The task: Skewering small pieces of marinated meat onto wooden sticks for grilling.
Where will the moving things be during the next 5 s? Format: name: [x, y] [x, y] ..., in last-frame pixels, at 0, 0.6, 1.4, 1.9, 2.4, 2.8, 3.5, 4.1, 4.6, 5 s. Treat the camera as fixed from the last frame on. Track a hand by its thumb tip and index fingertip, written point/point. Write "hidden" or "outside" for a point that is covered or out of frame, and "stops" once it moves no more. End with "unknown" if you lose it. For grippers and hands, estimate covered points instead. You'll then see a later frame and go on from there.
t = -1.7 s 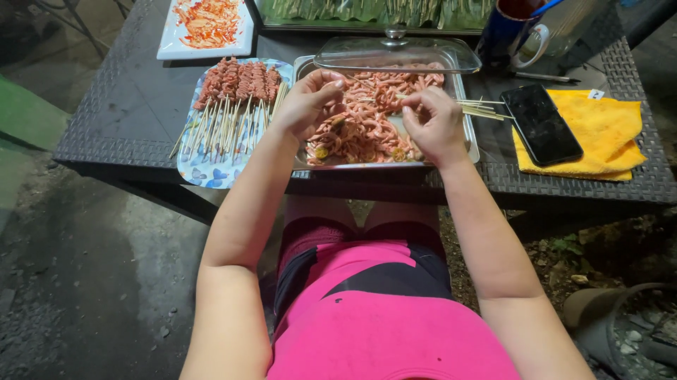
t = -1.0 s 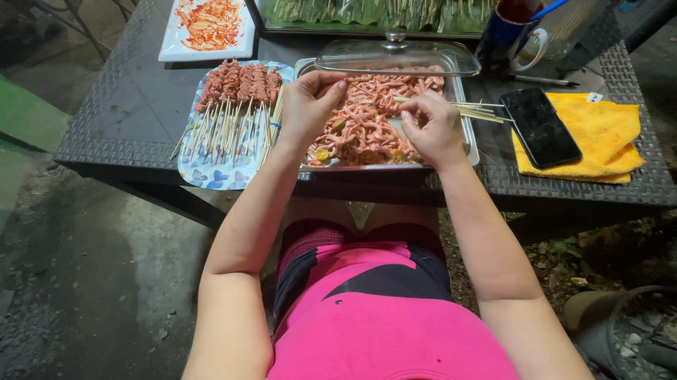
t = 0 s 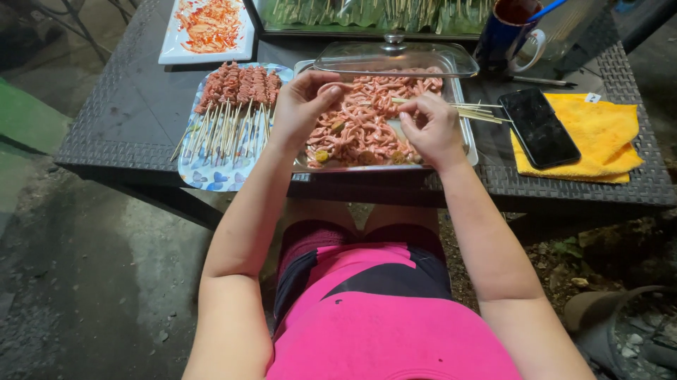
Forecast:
wooden skewer threaded with meat: [381, 100] [370, 114] [367, 112] [367, 112] [365, 113] [367, 112] [368, 109] [368, 109] [363, 113] [363, 115]
pink marinated meat strip: [334, 87] [338, 100] [331, 97] [337, 102] [335, 104] [338, 102] [340, 99] [345, 100] [338, 105] [342, 107]
left hand: [341, 90]/[339, 75] [343, 103]/[348, 96] [335, 100]/[341, 88] [341, 108]/[344, 95] [332, 104]/[334, 98] [338, 102]/[337, 93] [338, 102]/[344, 93] [338, 110]/[349, 87] [330, 100]/[336, 92] [333, 105]/[343, 95]
right hand: [400, 116]/[396, 112] [395, 125]/[391, 122] [396, 124]/[391, 120] [393, 125]/[389, 122] [390, 125]/[386, 121] [393, 121]/[388, 117] [393, 120]/[388, 117] [395, 118]/[390, 115] [393, 124]/[389, 122] [389, 126]/[385, 124]

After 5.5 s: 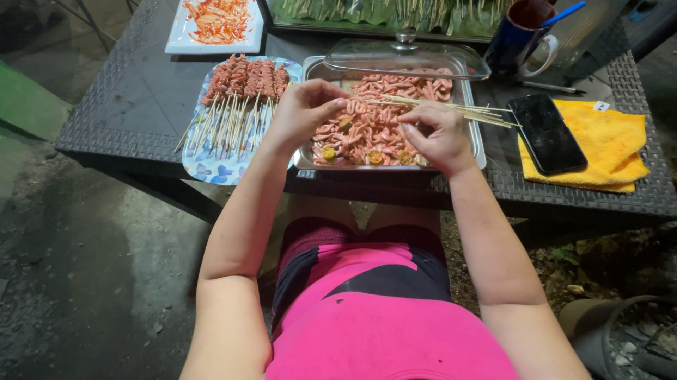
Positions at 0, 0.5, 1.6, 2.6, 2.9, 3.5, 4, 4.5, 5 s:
wooden skewer threaded with meat: [374, 112] [377, 109] [383, 100] [380, 93] [380, 91] [386, 93] [386, 90] [439, 76] [447, 75]
pink marinated meat strip: [355, 106] [359, 101] [377, 96] [370, 86] [369, 84] [376, 83] [375, 82] [436, 69] [445, 69]
left hand: [348, 104]/[349, 93] [344, 103]/[350, 92] [381, 96]/[379, 77] [391, 102]/[383, 69] [390, 93]/[384, 69] [370, 82]/[373, 67] [357, 100]/[352, 69] [346, 150]/[360, 130] [399, 128]/[407, 130]
right hand: [401, 124]/[397, 122] [403, 122]/[398, 118] [404, 115]/[402, 111] [406, 113]/[404, 110] [405, 112]/[403, 109] [407, 114]/[406, 110] [412, 111]/[407, 111] [445, 96]/[443, 100] [453, 94]/[450, 99]

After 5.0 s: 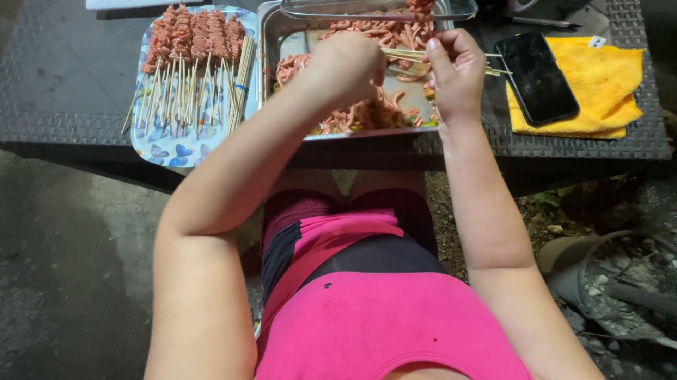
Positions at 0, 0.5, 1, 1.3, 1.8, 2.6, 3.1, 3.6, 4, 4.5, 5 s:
wooden skewer threaded with meat: [423, 16] [419, 6] [397, 12] [371, 34] [372, 33] [372, 33] [370, 33] [360, 48] [361, 46] [360, 45] [357, 49]
pink marinated meat strip: [421, 8] outside outside [359, 23] [361, 22] [364, 21] [361, 24] [355, 45] [356, 44] [358, 42] [356, 48]
short pink marinated meat strip: hidden hidden [350, 12] [328, 1] outside outside [332, 1] [320, 18] [322, 21] [332, 25] [328, 28]
left hand: [372, 86]/[381, 87] [410, 107]/[397, 96] [352, 13]/[349, 8] outside outside [338, 9]/outside [326, 18]/outside [318, 14]/[326, 7] [319, 18]/[318, 6] [322, 26]/[327, 22] [311, 23]/[324, 22]
right hand: [431, 41]/[428, 47] [428, 39]/[425, 45] [415, 47]/[413, 48] [395, 60]/[394, 54] [397, 58]/[394, 56] [398, 59]/[397, 57] [395, 61]/[393, 58] [387, 72]/[385, 70] [389, 71]/[387, 67] [390, 69]/[388, 65] [388, 73]/[384, 72]

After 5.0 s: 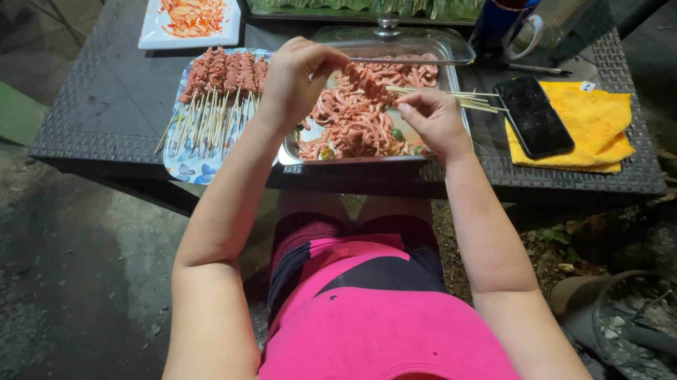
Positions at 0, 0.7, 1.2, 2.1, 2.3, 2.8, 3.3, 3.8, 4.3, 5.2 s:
wooden skewer threaded with meat: [372, 87] [379, 78] [381, 80] [379, 75] [378, 75] [407, 46] [408, 32] [205, 72] [209, 75] [216, 69]
pink marinated meat strip: [371, 85] [379, 78] [381, 80] [378, 73] [377, 74] [406, 43] [408, 33] [206, 69] [209, 72] [218, 63]
short pink marinated meat strip: [349, 69] [355, 61] [360, 64] [358, 59] [357, 60] [401, 5] outside [210, 43] [212, 55] [228, 42]
left hand: [334, 64]/[346, 63] [352, 54]/[356, 53] [362, 64]/[362, 54] [389, 80]/[384, 56] [390, 81]/[385, 59] [394, 107]/[394, 93] [396, 111]/[394, 99] [217, 121]/[213, 114] [211, 95]/[209, 104] [208, 100]/[206, 91]
right hand: [399, 107]/[396, 106] [403, 101]/[399, 98] [403, 98]/[400, 98] [404, 98]/[401, 96] [404, 98]/[402, 96] [412, 84]/[414, 78] [388, 74]/[397, 71] [408, 82]/[417, 72] [403, 94]/[407, 83] [402, 96]/[407, 85]

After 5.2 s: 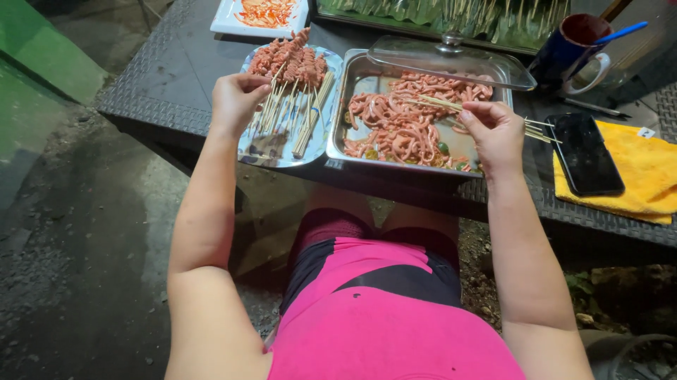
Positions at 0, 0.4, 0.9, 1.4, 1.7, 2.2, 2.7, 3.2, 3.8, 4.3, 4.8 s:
wooden skewer threaded with meat: [286, 60] [286, 61] [273, 70] [282, 71] [282, 71] [282, 71] [282, 71] hidden hidden hidden hidden
bare wooden skewer: hidden hidden hidden hidden [499, 119] [500, 115] [468, 110] [441, 86] [446, 81] [448, 85] [442, 82]
pink marinated meat strip: [289, 55] [289, 57] [276, 61] [286, 60] [286, 60] [286, 60] [286, 60] hidden hidden hidden hidden
short pink marinated meat strip: [301, 37] [299, 40] [282, 45] [291, 44] [291, 44] [291, 44] [291, 44] hidden hidden hidden hidden
long pink marinated meat strip: hidden hidden hidden hidden hidden hidden [400, 108] [400, 85] [387, 61] [375, 65] [368, 108]
left hand: [271, 88]/[271, 79] [273, 88]/[272, 80] [275, 94]/[272, 94] [364, 96]/[368, 102] [369, 104]/[377, 105] [379, 109]/[378, 105] [402, 106]/[397, 104] [387, 50]/[383, 52] [400, 31]/[402, 29] [394, 36]/[401, 28] [358, 117]/[366, 113]
right hand: [456, 113]/[463, 103] [455, 112]/[462, 102] [503, 97]/[502, 87] [477, 116]/[484, 113] [485, 117]/[490, 117] [523, 122]/[522, 125] [491, 122]/[479, 121] [460, 110]/[454, 102] stops

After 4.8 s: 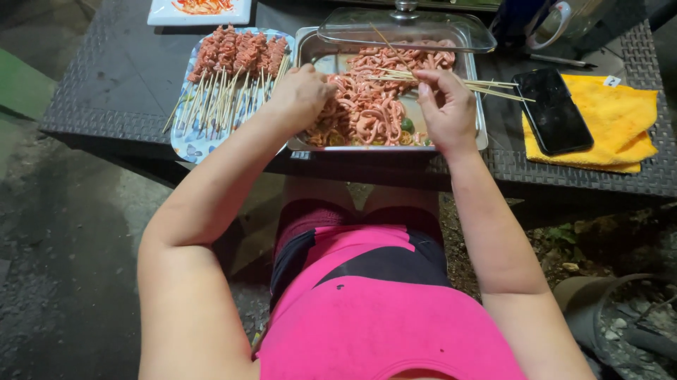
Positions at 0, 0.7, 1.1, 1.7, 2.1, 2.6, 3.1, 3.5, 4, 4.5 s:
bare wooden skewer: [398, 56] [399, 53] [399, 55] [399, 56] [414, 48] [453, 51] [429, 71] [576, 36] hidden hidden
pink marinated meat strip: hidden hidden [340, 109] [346, 76] [355, 84] [357, 92] [356, 82] [357, 97] [355, 102] [353, 102]
left hand: [319, 103]/[328, 97] [328, 87]/[324, 74] [326, 106]/[339, 110] [344, 69]/[359, 59] [357, 88]/[362, 73] [360, 91]/[356, 90] [355, 78]/[361, 78] [357, 93]/[362, 91] [357, 99]/[359, 95] [355, 101]/[358, 96]
right hand: [423, 86]/[415, 75] [423, 85]/[417, 75] [423, 86]/[416, 77] [421, 84]/[412, 75] [433, 78]/[425, 71] [447, 79]/[447, 67] [431, 96]/[422, 85] [554, 74]/[560, 45] [531, 85]/[507, 62] [481, 66]/[472, 60]

